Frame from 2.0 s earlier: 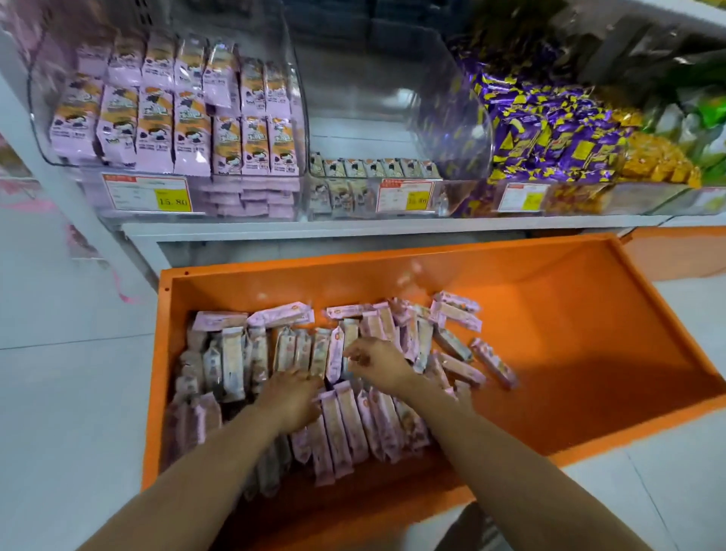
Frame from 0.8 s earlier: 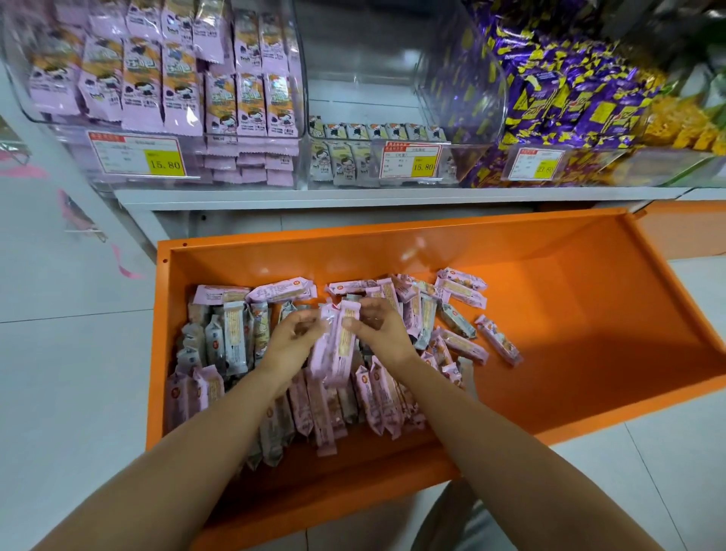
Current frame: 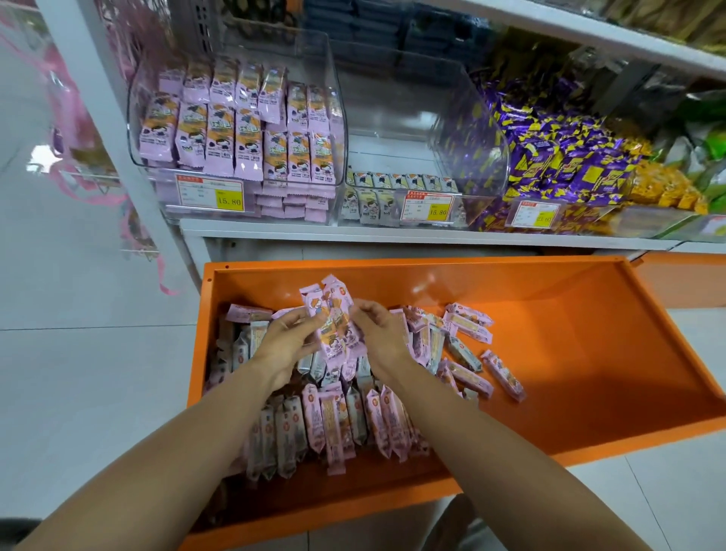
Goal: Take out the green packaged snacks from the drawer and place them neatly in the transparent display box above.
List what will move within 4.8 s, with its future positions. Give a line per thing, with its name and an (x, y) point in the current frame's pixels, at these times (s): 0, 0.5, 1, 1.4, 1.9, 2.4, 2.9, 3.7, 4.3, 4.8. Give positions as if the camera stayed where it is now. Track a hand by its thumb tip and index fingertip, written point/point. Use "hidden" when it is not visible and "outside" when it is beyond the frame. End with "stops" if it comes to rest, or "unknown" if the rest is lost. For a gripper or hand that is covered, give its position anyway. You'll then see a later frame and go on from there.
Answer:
pair of pink snack packets: (332, 322) (314, 301) (300, 231) (297, 145) (292, 146) (288, 147) stops
pair of pink snack packets: hidden hidden hidden hidden hidden (309, 416) (309, 416) (323, 420) (331, 390) (326, 367)
left hand: (326, 317)/(314, 329) (323, 300)/(315, 298) (307, 223)/(285, 229) (245, 140)/(251, 142) (237, 182)/(241, 144) (234, 186)/(237, 139) (292, 324)/(292, 313) (308, 385)/(311, 380) (325, 369)/(317, 366) (321, 340)/(309, 334)
right hand: (351, 313)/(349, 309) (320, 318)/(335, 295) (291, 267)/(319, 216) (288, 170)/(321, 142) (268, 151)/(307, 140) (249, 151)/(291, 147) (317, 292)/(315, 287) (328, 410)/(332, 386) (334, 380)/(341, 360) (343, 356)/(343, 341)

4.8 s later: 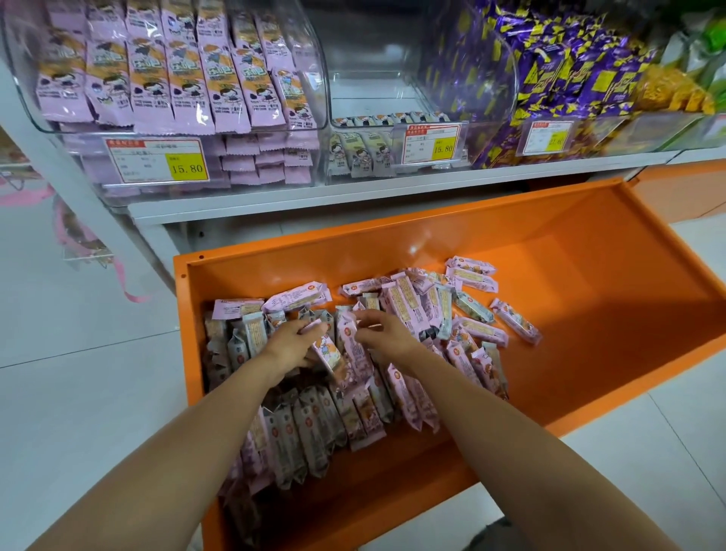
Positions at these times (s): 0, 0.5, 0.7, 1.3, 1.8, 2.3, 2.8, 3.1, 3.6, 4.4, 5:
pair of pink snack packets: (340, 350) (335, 343) (339, 334) (317, 309) (309, 236) (274, 80) (229, 60) (232, 62) (246, 11) (227, 10) (235, 2)
left hand: (328, 322)/(311, 318) (325, 304)/(315, 295) (326, 300)/(321, 297) (305, 276)/(310, 290) (279, 193)/(285, 226) (190, 68)/(205, 81) (181, 130)/(185, 83) (166, 128)/(182, 97) (160, 122)/(173, 91) (161, 123)/(169, 88) (161, 127)/(174, 92)
right hand: (355, 334)/(351, 318) (335, 339)/(338, 314) (350, 319)/(346, 303) (318, 330)/(332, 277) (310, 279)/(338, 212) (280, 116)/(306, 70) (222, 81)/(263, 60) (233, 104)/(267, 59) (238, 28)/(281, 7) (229, 32)/(262, 64) (247, 27)/(249, 28)

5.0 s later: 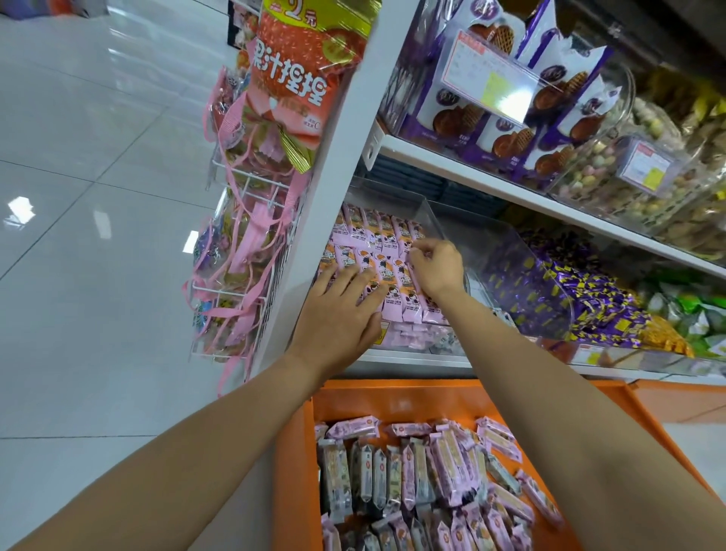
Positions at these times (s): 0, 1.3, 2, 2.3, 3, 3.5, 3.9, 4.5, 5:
pink snack packet: hidden outside (448, 524) (439, 503) (427, 463) (420, 446) (441, 407) (470, 311) (440, 294)
pink snack packet: hidden outside (438, 547) (421, 518) (405, 473) (400, 447) (422, 404) (415, 336) (405, 323)
left hand: (373, 311)/(378, 287) (438, 539)/(437, 510) (441, 519)/(434, 509) (439, 486)/(420, 470) (426, 448)/(415, 443) (417, 426)/(409, 441) (456, 430)/(446, 430) (448, 341)/(439, 339) (427, 327)/(418, 342)
right hand: (416, 251)/(412, 248) (456, 531)/(456, 512) (456, 496)/(452, 478) (452, 480)/(444, 464) (448, 465)/(440, 449) (420, 492)/(431, 433) (435, 449)/(462, 402) (488, 348)/(496, 329) (453, 302)/(458, 305)

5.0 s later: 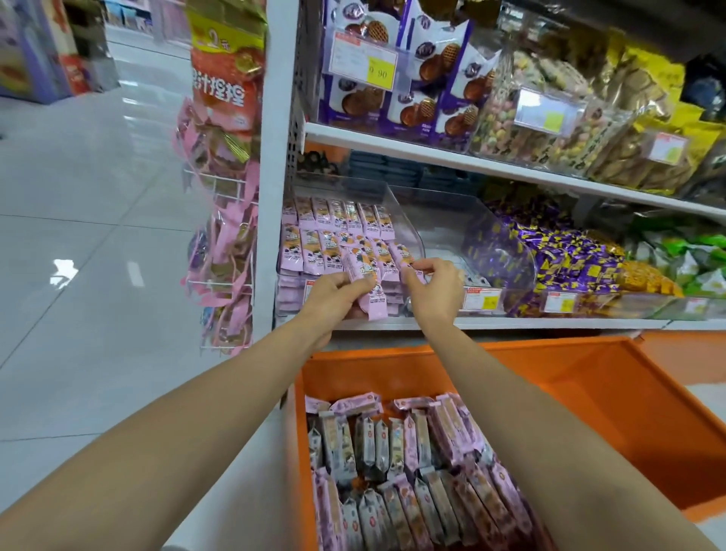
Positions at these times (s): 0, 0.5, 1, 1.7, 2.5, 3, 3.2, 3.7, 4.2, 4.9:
pink snack packet: (365, 284) (373, 268) (407, 234) (395, 219) (377, 213) stops
pair of pink snack packets: hidden hidden hidden hidden (411, 437) (411, 437) (409, 438) (412, 437) (401, 420) (397, 428)
left hand: (375, 279)/(369, 292) (385, 270)/(378, 280) (360, 266)/(359, 261) (350, 267)/(354, 263) (402, 358)/(405, 347) (382, 466)/(389, 443) (371, 469)/(388, 448) (370, 472)/(387, 449) (406, 410)/(404, 422) (397, 423)/(394, 441)
right hand: (407, 261)/(414, 265) (378, 287)/(391, 265) (406, 239)/(415, 236) (382, 218)/(394, 214) (419, 280)/(415, 277) (418, 447)/(416, 432) (406, 467)/(406, 445) (403, 461)/(403, 444) (404, 432)/(408, 420) (437, 440)/(445, 429)

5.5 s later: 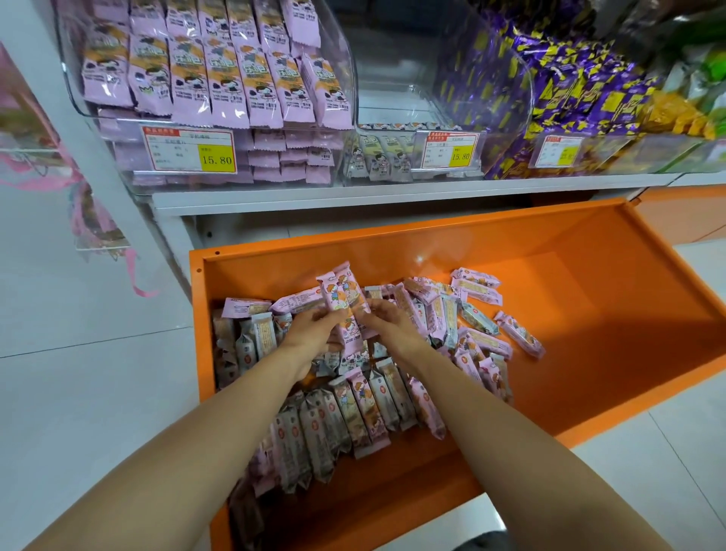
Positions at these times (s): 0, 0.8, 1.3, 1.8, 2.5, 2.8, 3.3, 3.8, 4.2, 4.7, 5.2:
pair of pink snack packets: (346, 304) (335, 268) (335, 189) (285, 30) (273, 5) (273, 2) (293, 10) stops
pair of pale green snack packets: hidden hidden hidden hidden hidden hidden (349, 333) (349, 333) (349, 333) (361, 318) (382, 320)
left hand: (347, 311)/(344, 318) (356, 282)/(341, 283) (352, 193)/(343, 204) (205, 113)/(216, 87) (202, 135)/(206, 85) (209, 147)/(202, 87) (260, 190)/(265, 161) (324, 336)/(328, 315) (316, 365)/(338, 335) (317, 355)/(332, 319) (339, 348)/(340, 309)
right hand: (352, 311)/(354, 309) (333, 307)/(359, 264) (325, 230)/(357, 175) (269, 37)/(312, 8) (238, 6)/(292, 0) (225, 9)/(288, 5) (256, 25)/(248, 34) (351, 286)/(346, 282) (335, 345)/(342, 327) (363, 323)/(370, 304) (384, 322)/(387, 303)

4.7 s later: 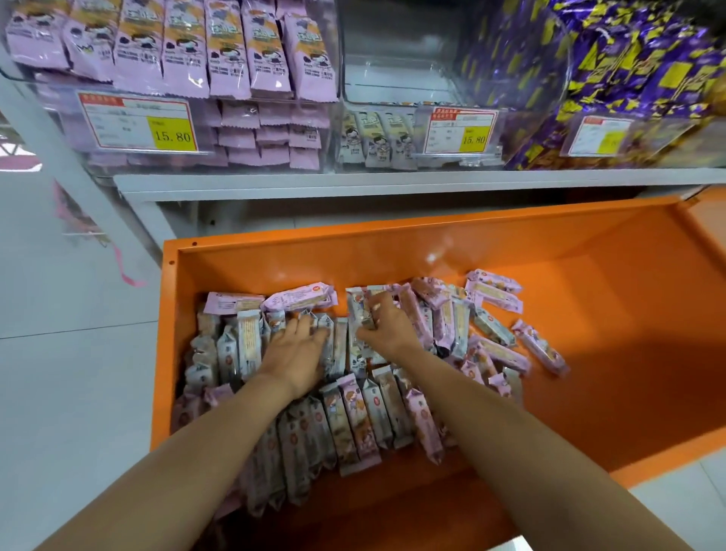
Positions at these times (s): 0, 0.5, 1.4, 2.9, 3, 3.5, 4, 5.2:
pair of pale green snack packets: (358, 322) (381, 325) (354, 300) (392, 205) (401, 194) (456, 49) (384, 26) (370, 44)
left hand: (307, 360)/(327, 321) (332, 352)/(338, 309) (358, 312)/(350, 309) (413, 214)/(402, 214) (423, 209)/(412, 208) (392, 93)/(389, 94) (334, 107)/(333, 38) (341, 149)/(338, 116)
right hand: (361, 327)/(370, 306) (384, 327)/(388, 306) (357, 317)/(374, 290) (377, 261)/(417, 189) (386, 250)/(428, 181) (458, 95)/(498, 48) (390, 31)/(416, 20) outside

